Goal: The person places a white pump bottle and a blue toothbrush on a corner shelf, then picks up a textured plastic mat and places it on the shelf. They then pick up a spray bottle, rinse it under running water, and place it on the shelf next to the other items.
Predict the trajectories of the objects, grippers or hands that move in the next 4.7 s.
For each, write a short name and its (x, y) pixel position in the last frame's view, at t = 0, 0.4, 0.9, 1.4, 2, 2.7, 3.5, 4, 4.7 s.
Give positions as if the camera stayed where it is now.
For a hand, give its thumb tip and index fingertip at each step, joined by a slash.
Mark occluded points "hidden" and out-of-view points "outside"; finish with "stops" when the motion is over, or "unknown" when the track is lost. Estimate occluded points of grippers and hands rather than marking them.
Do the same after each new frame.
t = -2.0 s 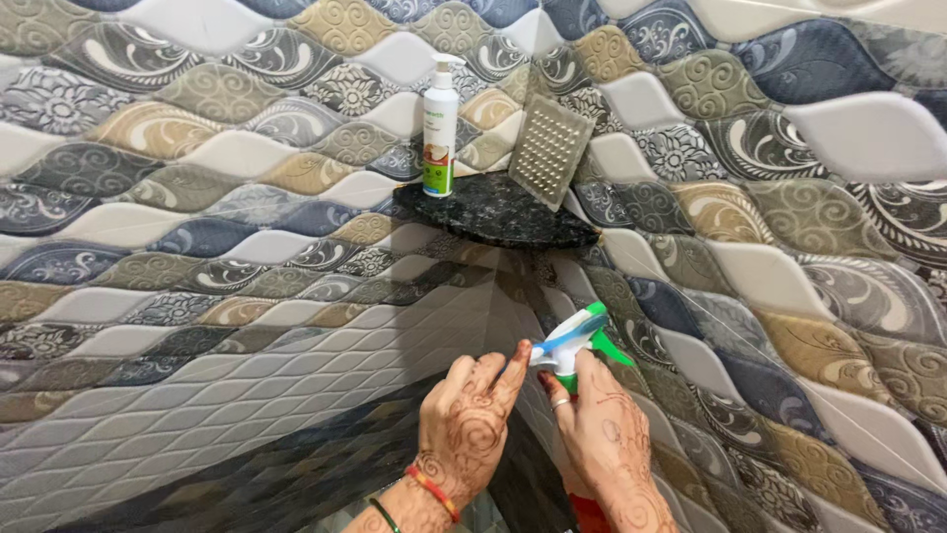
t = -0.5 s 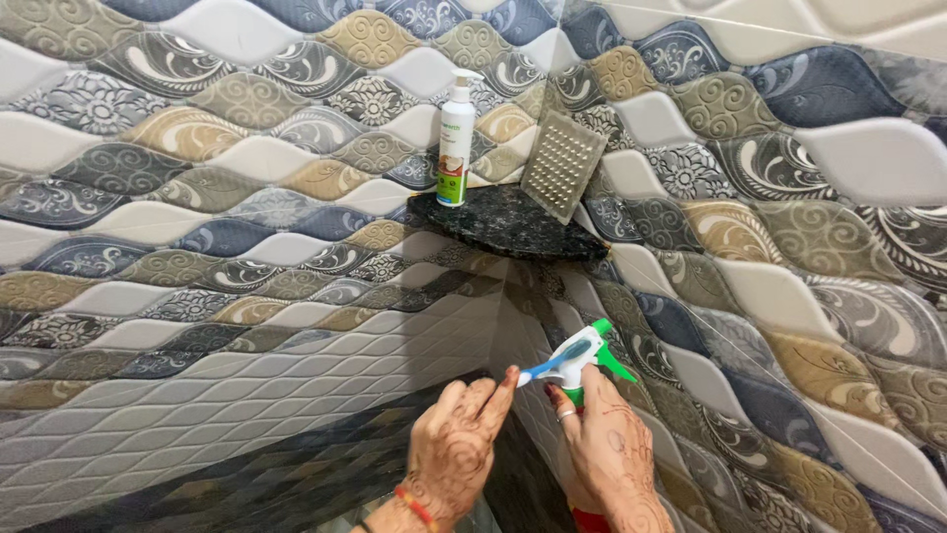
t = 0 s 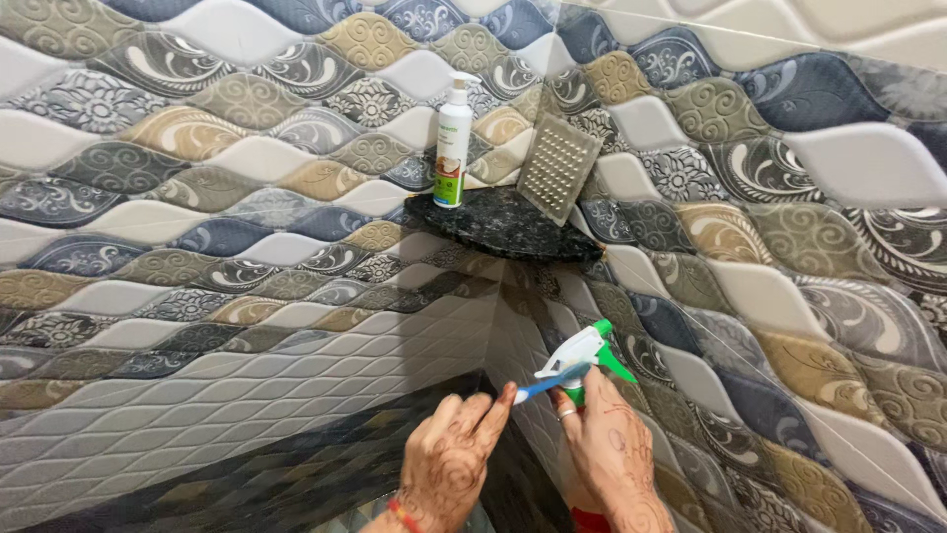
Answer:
spray bottle with red and yellow label: (576, 403) (571, 405) (535, 426) (554, 428) (490, 396) (483, 405) (481, 396) (498, 390) (516, 367)
blue toothbrush: (536, 388) (531, 378) (514, 383) (554, 374) (574, 399) (562, 406) (533, 378) (548, 385) (516, 392)
left hand: (482, 430)/(513, 382) (477, 426)/(506, 376) (471, 441)/(490, 400) (520, 435)/(538, 386) (550, 468)/(553, 416) (533, 471)/(538, 417) (516, 446)/(519, 388) (521, 449)/(524, 391) (481, 460)/(498, 399)
right hand: (556, 395)/(576, 389) (550, 396)/(575, 393) (597, 383)/(563, 362) (642, 359)/(587, 343) (618, 381)/(570, 357) (628, 371)/(571, 349) (621, 368)/(578, 354) (625, 376)/(590, 354) (572, 398)/(585, 370)

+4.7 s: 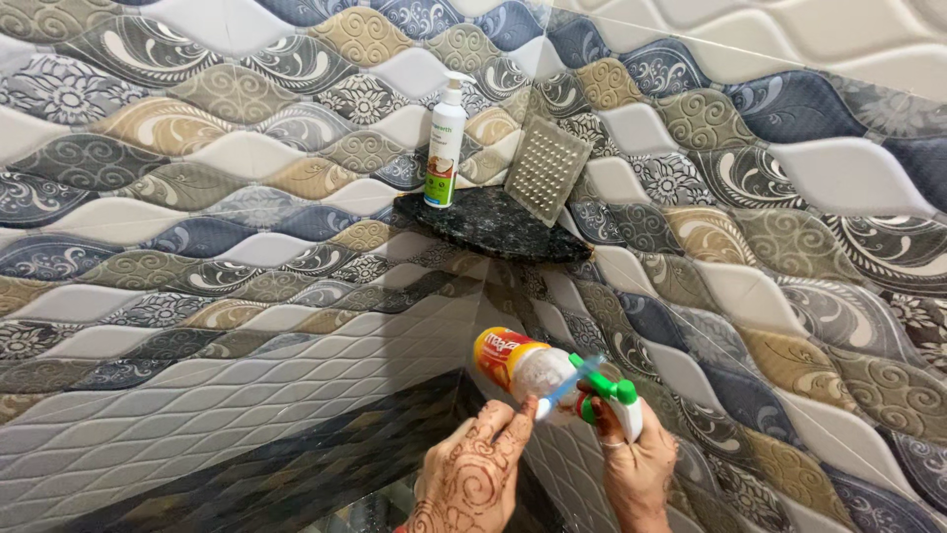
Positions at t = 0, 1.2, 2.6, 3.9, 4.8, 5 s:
spray bottle with red and yellow label: (543, 375) (564, 352) (590, 377) (576, 372) (565, 355) (569, 345)
blue toothbrush: (555, 397) (578, 413) (562, 389) (576, 413) (513, 360) (560, 401)
left hand: (514, 460)/(537, 402) (543, 472)/(555, 418) (528, 446)/(545, 397) (528, 457)/(545, 408) (491, 391)/(504, 355) (505, 437)/(536, 389)
right hand: (599, 410)/(609, 385) (679, 395)/(659, 377) (703, 423)/(693, 404) (663, 410)/(661, 391) (605, 450)/(617, 433) (601, 444)/(616, 431)

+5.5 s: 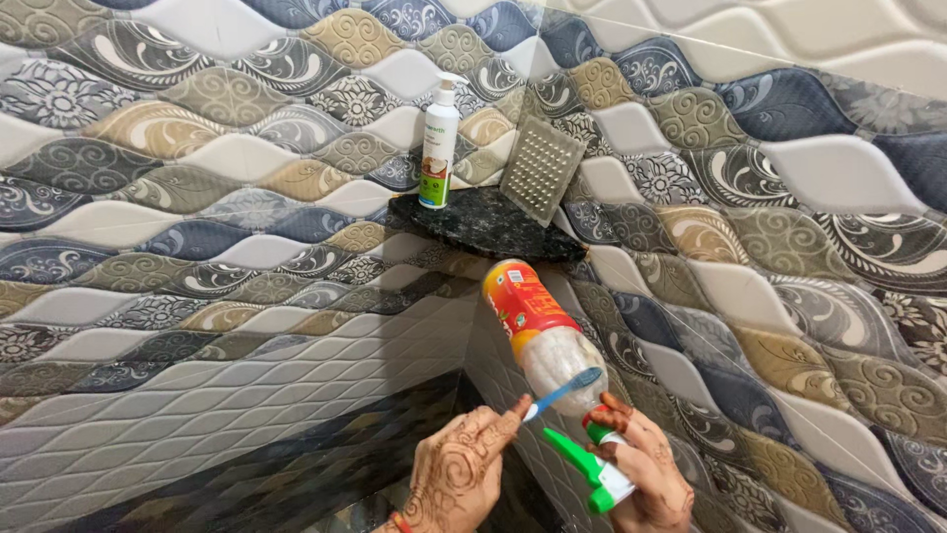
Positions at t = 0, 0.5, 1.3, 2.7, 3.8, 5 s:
spray bottle with red and yellow label: (555, 355) (553, 361) (550, 363) (522, 391) (516, 394) (566, 324)
blue toothbrush: (546, 401) (537, 390) (548, 405) (517, 415) (546, 442) (529, 320)
left hand: (494, 442)/(526, 397) (484, 432)/(515, 385) (493, 438)/(527, 394) (475, 454)/(502, 413) (511, 512)/(523, 447) (515, 355)/(524, 312)
right hand: (577, 464)/(593, 448) (581, 465)/(588, 450) (587, 473)/(577, 453) (579, 460)/(578, 432) (605, 432)/(604, 420) (601, 240)/(600, 238)

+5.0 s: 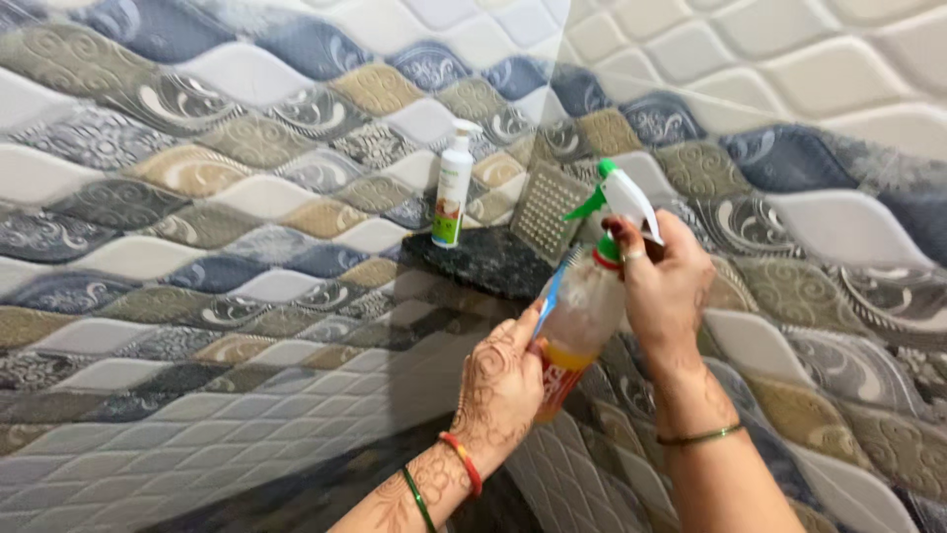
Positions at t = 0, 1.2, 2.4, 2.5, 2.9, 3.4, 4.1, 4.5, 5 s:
spray bottle with red and yellow label: (584, 311) (575, 242) (586, 220) (587, 217) (590, 216) (594, 214) (595, 210) (589, 209) (586, 216)
blue toothbrush: (546, 308) (535, 257) (569, 227) (554, 255) (558, 256) (548, 292) (562, 250) (562, 242) (583, 200)
left hand: (531, 344)/(540, 299) (531, 301)/(531, 266) (509, 266)/(552, 222) (498, 286)/(543, 244) (503, 286)/(546, 253) (498, 305)/(539, 275) (510, 272)/(551, 240) (507, 261)/(547, 228) (523, 225)/(565, 191)
right hand: (620, 221)/(619, 219) (563, 216)/(611, 183) (544, 293)/(597, 260) (545, 294)/(597, 261) (545, 291)/(597, 261) (541, 290)/(601, 261) (546, 281)/(601, 252) (544, 282)/(593, 254) (545, 286)/(592, 256)

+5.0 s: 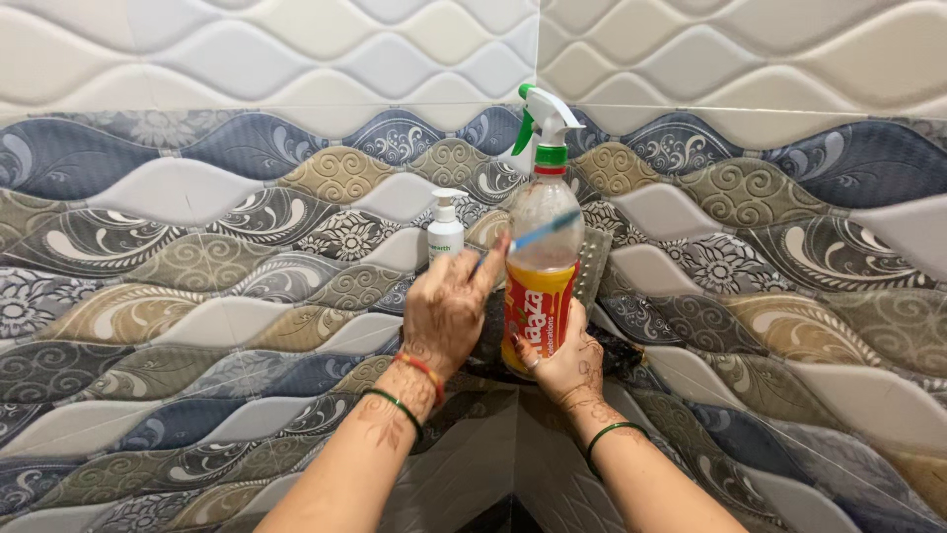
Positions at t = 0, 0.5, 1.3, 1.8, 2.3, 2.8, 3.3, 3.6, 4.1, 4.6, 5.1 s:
spray bottle with red and yellow label: (543, 252) (544, 250) (541, 251) (544, 256) (541, 264) (534, 251) (526, 251) (526, 250) (523, 253) stops
blue toothbrush: (527, 238) (518, 253) (508, 268) (514, 273) (485, 282) (495, 233) (494, 207) (501, 254) (504, 265) (495, 281) (488, 291)
left hand: (469, 281)/(503, 234) (457, 293)/(493, 248) (463, 321)/(487, 263) (482, 319)/(495, 268) (459, 337)/(466, 292) (455, 285)/(475, 233) (444, 253)/(474, 203) (443, 290)/(478, 241) (447, 297)/(483, 249) (446, 313)/(478, 267) (431, 322)/(466, 283)
right hand: (518, 339)/(561, 293) (517, 337)/(563, 293) (514, 339)/(561, 291) (523, 346)/(564, 299) (521, 341)/(566, 286) (505, 335)/(569, 283) (504, 336)/(559, 280) (504, 337)/(555, 283) (504, 340)/(555, 284) (501, 345)/(555, 287) (501, 352)/(555, 296)

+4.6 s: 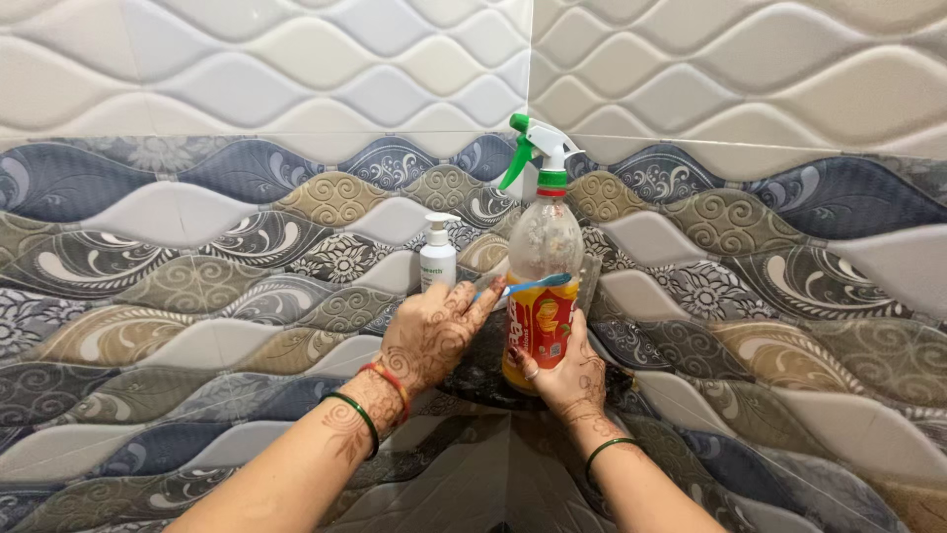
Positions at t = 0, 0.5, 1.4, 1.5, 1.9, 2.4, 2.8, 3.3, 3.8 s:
blue toothbrush: (519, 287) (511, 297) (485, 315) (485, 320) (495, 318) (497, 267) (509, 242) (520, 232) (523, 220)
left hand: (467, 314)/(504, 271) (451, 322)/(489, 286) (442, 357)/(467, 312) (449, 370)/(464, 322) (497, 359)/(490, 322) (506, 295)/(494, 267) (509, 289)/(503, 253) (501, 290)/(504, 238) (481, 255)/(505, 213)
right hand: (518, 353)/(578, 301) (516, 361)/(576, 311) (514, 362)/(567, 311) (514, 362)/(562, 314) (517, 357)/(563, 314) (532, 354)/(576, 306) stops

